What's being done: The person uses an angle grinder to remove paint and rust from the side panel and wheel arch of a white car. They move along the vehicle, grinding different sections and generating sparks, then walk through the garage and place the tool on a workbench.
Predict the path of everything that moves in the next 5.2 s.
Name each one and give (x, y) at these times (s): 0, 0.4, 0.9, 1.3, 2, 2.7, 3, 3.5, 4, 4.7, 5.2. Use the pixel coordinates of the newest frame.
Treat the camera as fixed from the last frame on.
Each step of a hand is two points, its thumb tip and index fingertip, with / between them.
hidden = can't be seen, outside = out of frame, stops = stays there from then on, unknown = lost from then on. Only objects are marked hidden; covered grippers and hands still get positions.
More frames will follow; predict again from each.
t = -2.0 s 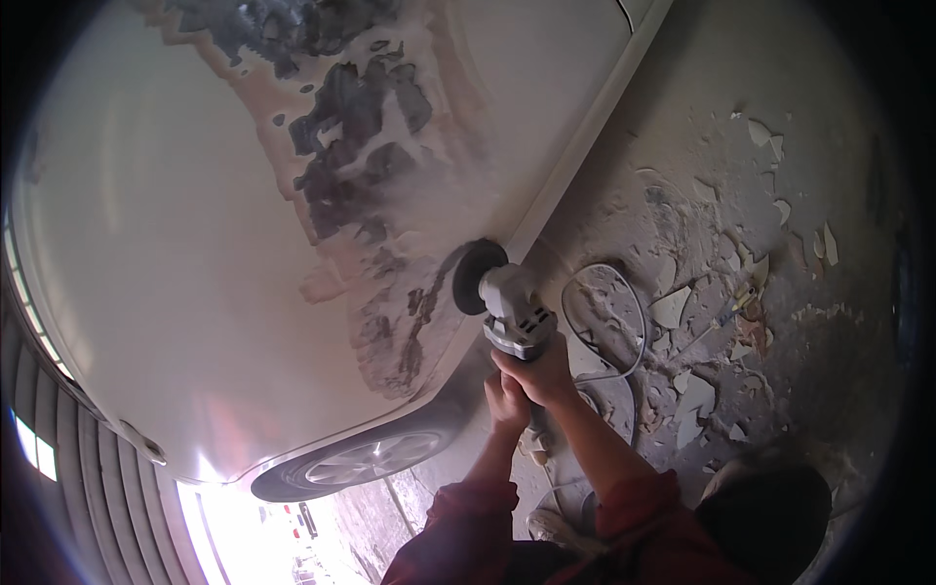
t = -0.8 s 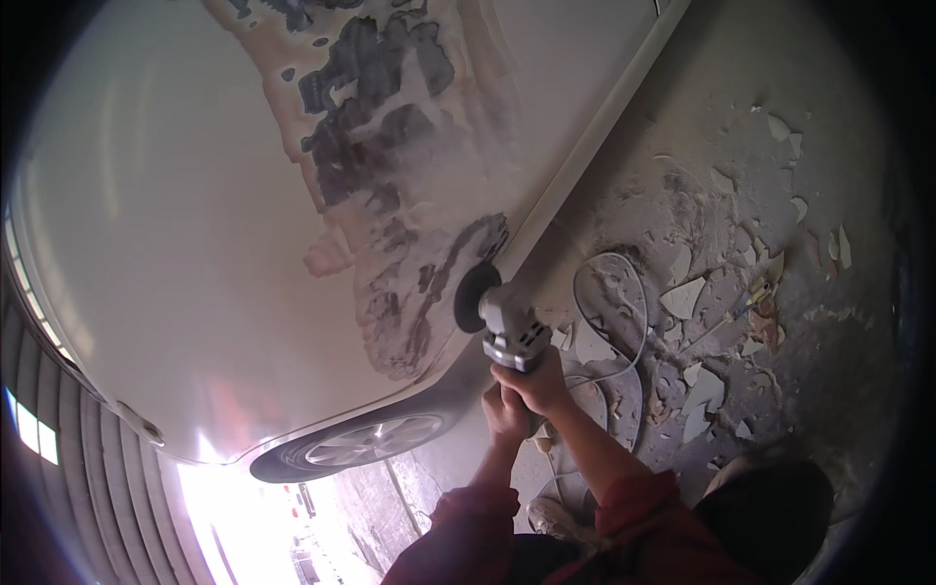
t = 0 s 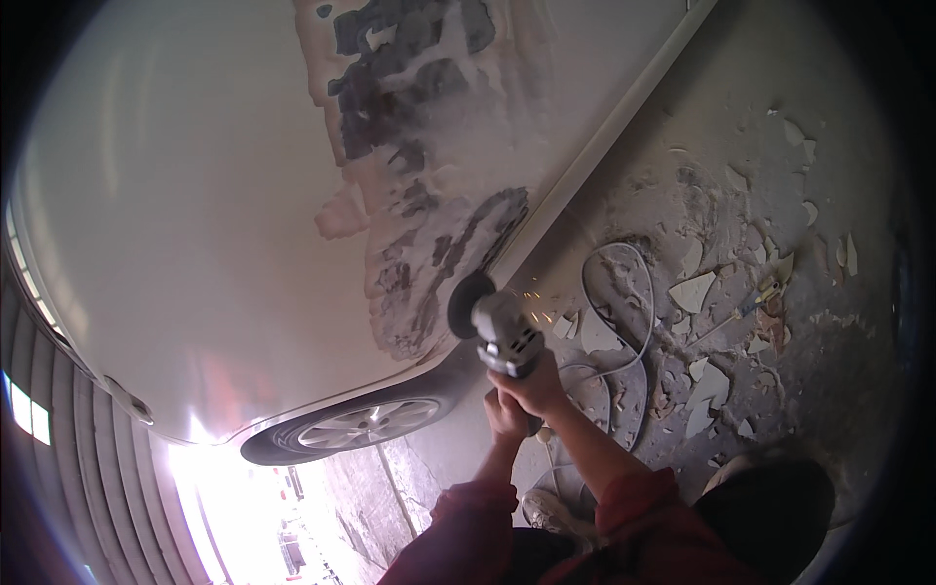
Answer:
grey and black angle grinder: (506, 336) (490, 356) (487, 358) (483, 354) (495, 324) (486, 335) (500, 310) (501, 327) (524, 295) (499, 331) (515, 293)
left hand: (506, 383)/(517, 381) (500, 403)/(506, 382) (496, 390)/(506, 374) (501, 386)/(502, 367) (508, 373)/(510, 356) (506, 372)/(496, 354) (499, 368)/(508, 344) (511, 360)/(522, 347) (513, 362)/(529, 351) (522, 369)/(507, 350) (513, 363)/(523, 344)
right hand: (489, 377)/(497, 361) (476, 391)/(484, 370) (474, 387)/(486, 363) (473, 385)/(487, 360) (477, 370)/(488, 348) (474, 372)/(486, 341) (480, 359)/(491, 333) (493, 357)/(505, 335) (503, 348)/(513, 333) (491, 368)/(504, 343) (494, 346)/(503, 327)

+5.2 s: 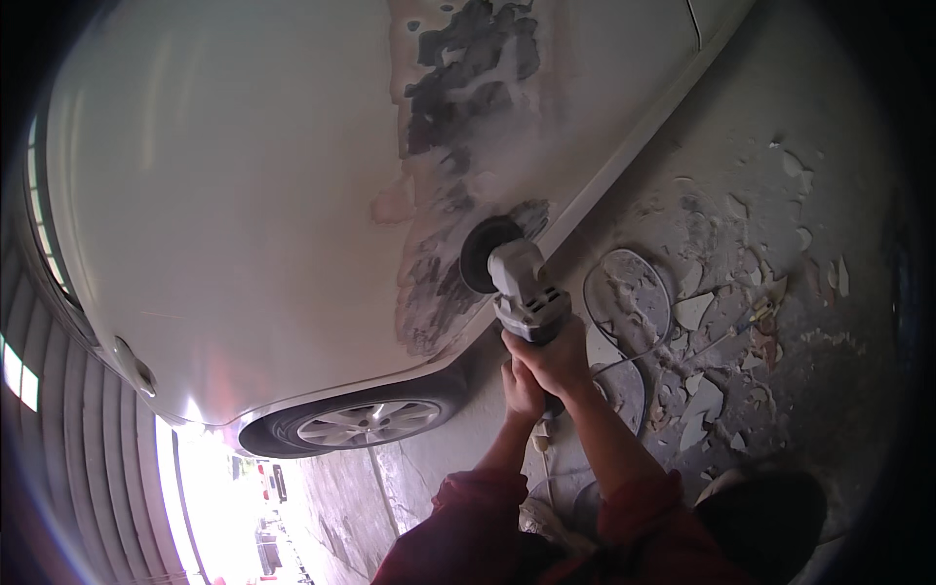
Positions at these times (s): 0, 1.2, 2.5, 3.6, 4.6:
grey and black angle grinder: (528, 300) (527, 273) (533, 254) (501, 342) (498, 369)
left hand: (520, 367)/(529, 351) (516, 346)/(530, 326) (518, 327)/(533, 315) (510, 380)/(516, 362) (504, 402)/(518, 390)
right hand: (507, 344)/(516, 329) (506, 321)/(517, 299) (511, 305)/(523, 291) (486, 377)/(500, 353) (483, 396)/(492, 383)

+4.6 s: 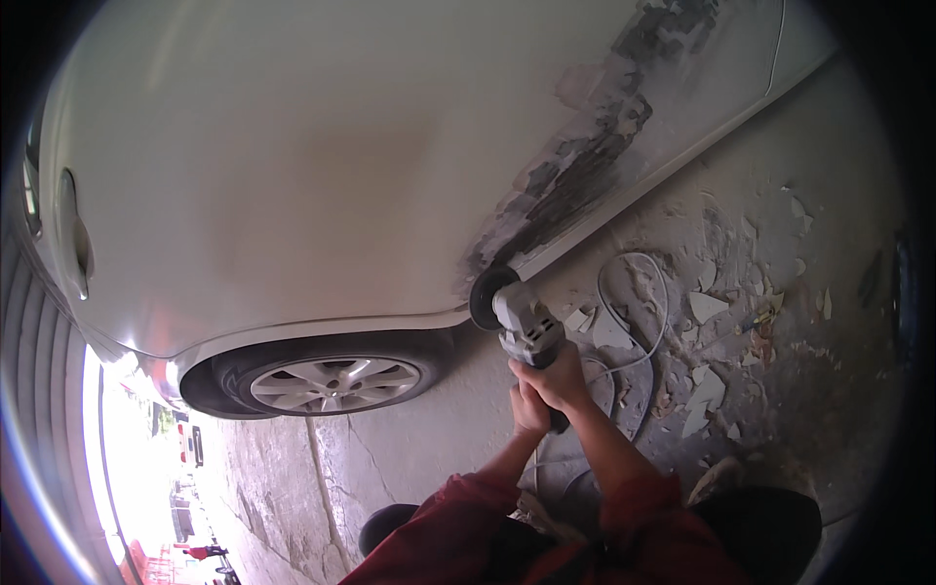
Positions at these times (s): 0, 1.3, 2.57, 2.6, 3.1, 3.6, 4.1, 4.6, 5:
grey and black angle grinder: (528, 331) (533, 354) (462, 359) (462, 359) (460, 360) (460, 366) (457, 362) (463, 364) (465, 362)
left hand: (527, 369)/(536, 360) (495, 366)/(495, 381) (428, 388)/(435, 400) (427, 388)/(435, 400) (423, 392)/(433, 399) (424, 394)/(433, 408) (422, 393)/(431, 407) (426, 391)/(434, 402) (431, 389)/(435, 403)
right hand: (516, 356)/(523, 344) (504, 367)/(501, 366) (429, 376)/(434, 376) (428, 376)/(434, 376) (428, 378)/(433, 377) (428, 380)/(433, 379) (425, 382)/(432, 380) (435, 377)/(436, 381) (438, 376)/(439, 380)

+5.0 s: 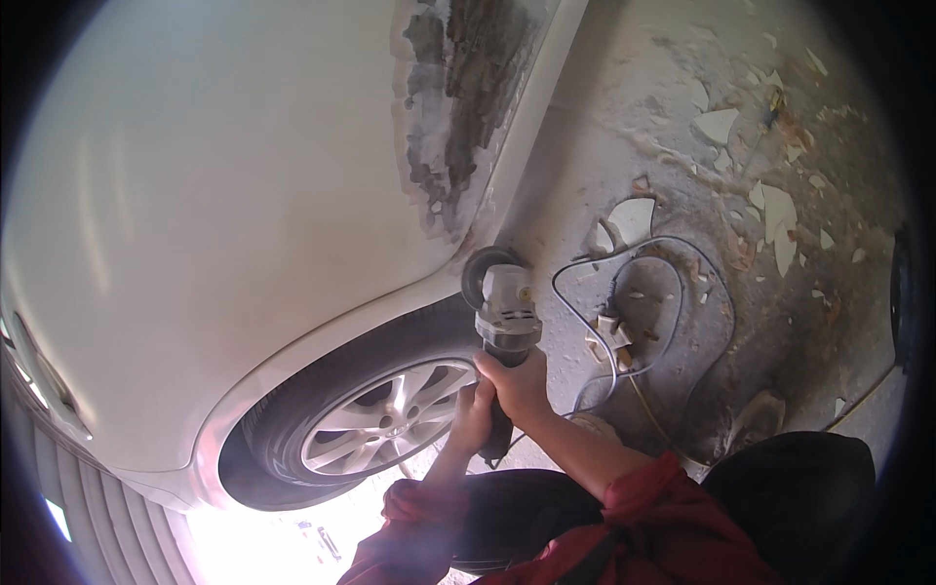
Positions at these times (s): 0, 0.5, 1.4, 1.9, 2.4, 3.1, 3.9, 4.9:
grey and black angle grinder: (506, 325) (506, 323) (514, 314) (518, 310) (522, 303) (524, 299) (524, 286) (524, 277)
left hand: (483, 373)/(500, 388) (485, 372)/(503, 385) (494, 363)/(507, 378) (492, 355)/(508, 374) (495, 347)/(509, 370) (497, 340)/(511, 356) (501, 332)/(514, 354) (507, 331)/(514, 346)
right hand: (481, 354)/(486, 359) (478, 356)/(485, 355) (486, 346)/(493, 346) (491, 339)/(497, 340) (495, 329)/(503, 329) (497, 324)/(503, 325) (495, 318)/(502, 316) (494, 308)/(503, 307)

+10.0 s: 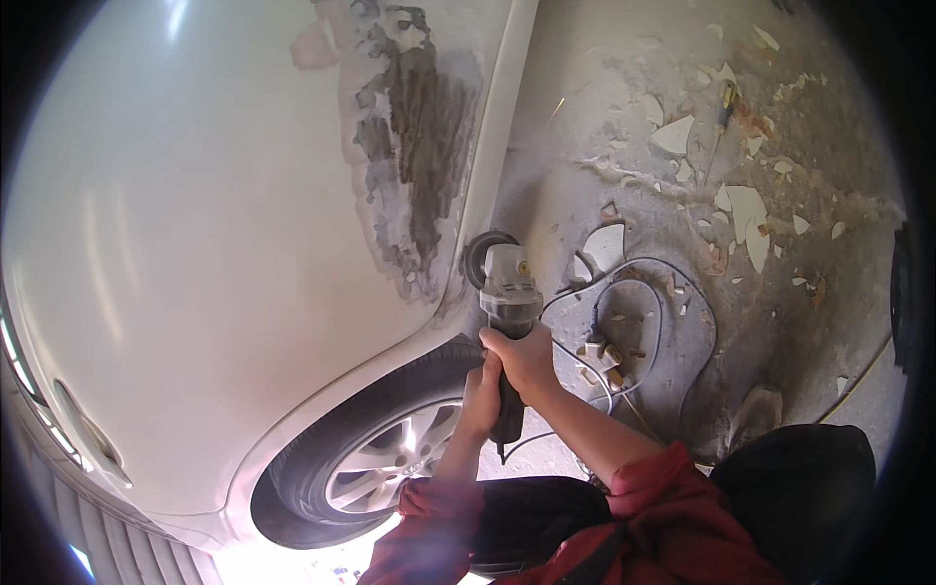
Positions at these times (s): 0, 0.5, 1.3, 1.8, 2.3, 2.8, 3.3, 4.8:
grey and black angle grinder: (509, 304) (515, 313) (510, 317) (514, 317) (511, 323) (511, 332) (510, 337) (499, 346)
left hand: (492, 347)/(516, 368) (496, 354)/(523, 373) (486, 359)/(513, 374) (488, 359)/(517, 368) (492, 368)/(515, 374) (490, 375)/(518, 389) (485, 380)/(515, 389) (481, 394)/(507, 404)
right hand: (488, 332)/(495, 334) (492, 338)/(498, 340) (489, 345)/(496, 342) (489, 343)/(496, 343) (490, 351)/(498, 348) (488, 360)/(497, 359) (488, 364)/(496, 363) (478, 377)/(488, 378)

